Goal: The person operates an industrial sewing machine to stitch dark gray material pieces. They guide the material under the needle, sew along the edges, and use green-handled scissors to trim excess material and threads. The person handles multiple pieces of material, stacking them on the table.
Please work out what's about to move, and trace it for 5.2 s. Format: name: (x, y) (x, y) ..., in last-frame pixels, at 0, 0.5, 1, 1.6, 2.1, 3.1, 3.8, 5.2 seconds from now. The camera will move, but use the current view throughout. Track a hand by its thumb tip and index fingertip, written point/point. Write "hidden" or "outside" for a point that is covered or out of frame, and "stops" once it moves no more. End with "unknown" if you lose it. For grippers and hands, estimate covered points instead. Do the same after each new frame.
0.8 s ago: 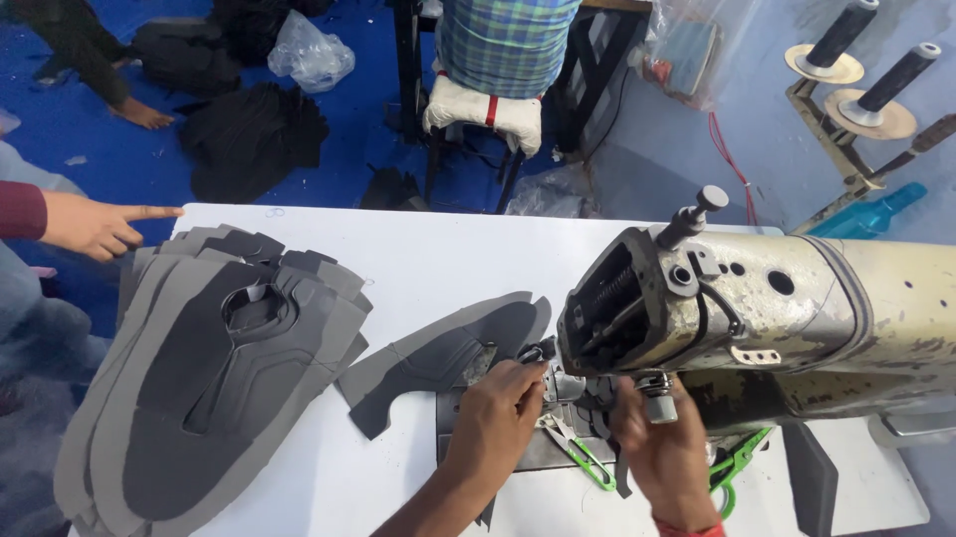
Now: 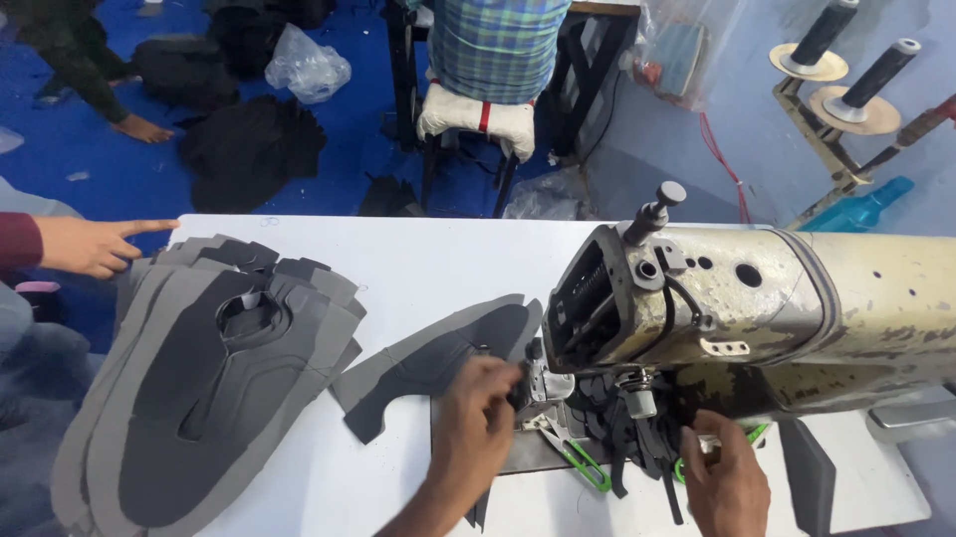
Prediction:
dark gray shoe upper piece: (441, 358) (452, 370) (454, 391) (468, 393) (513, 400) (515, 387) (515, 385) (525, 395)
left hand: (502, 398)/(514, 358) (441, 403)/(444, 386) (466, 400)/(469, 401) (483, 411)/(492, 395) (520, 419)/(520, 384) (520, 406)/(518, 378) (528, 391)/(518, 353) (524, 368)/(533, 333)
right hand: (684, 434)/(698, 422) (476, 462)/(484, 406) (553, 432)/(554, 420) (578, 400)/(580, 393) (575, 399)/(580, 385) (565, 383)/(566, 377) (578, 371)/(583, 360) (580, 391)/(575, 378)

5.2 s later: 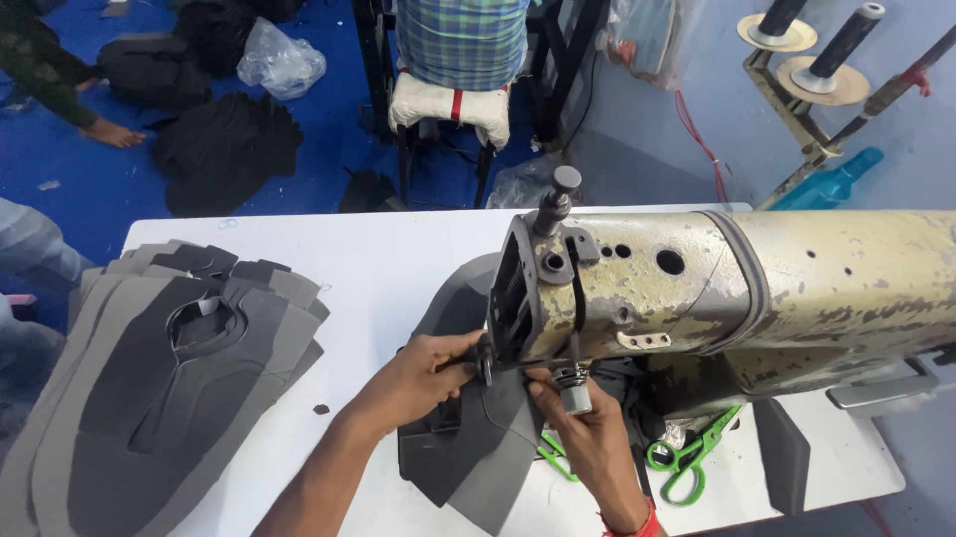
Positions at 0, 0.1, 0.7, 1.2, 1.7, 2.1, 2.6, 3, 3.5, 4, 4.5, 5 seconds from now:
dark gray shoe upper piece: (475, 400) (475, 402) (456, 393) (464, 385) (469, 394) (472, 397) (470, 363) (464, 301) (468, 352) (451, 383) stops
left hand: (477, 371)/(489, 334) (479, 370)/(493, 331) (473, 422)/(458, 377) (473, 416)/(460, 370) (468, 385)/(458, 345) (458, 370)/(483, 333) (486, 329)/(478, 309) (467, 353)/(443, 325) (463, 346)/(433, 319) (388, 485)/(392, 478) (384, 495)/(382, 484) (367, 498)/(362, 491)
right hand: (536, 393)/(531, 379) (535, 395)/(531, 379) (529, 401)/(523, 383) (529, 391)/(523, 376) (530, 390)/(525, 384) (534, 395)/(528, 380) (542, 386)/(545, 381) (540, 451)/(540, 449) (548, 506)/(548, 495) (606, 327)/(605, 314) (625, 333)/(629, 318) (630, 396)/(620, 384)

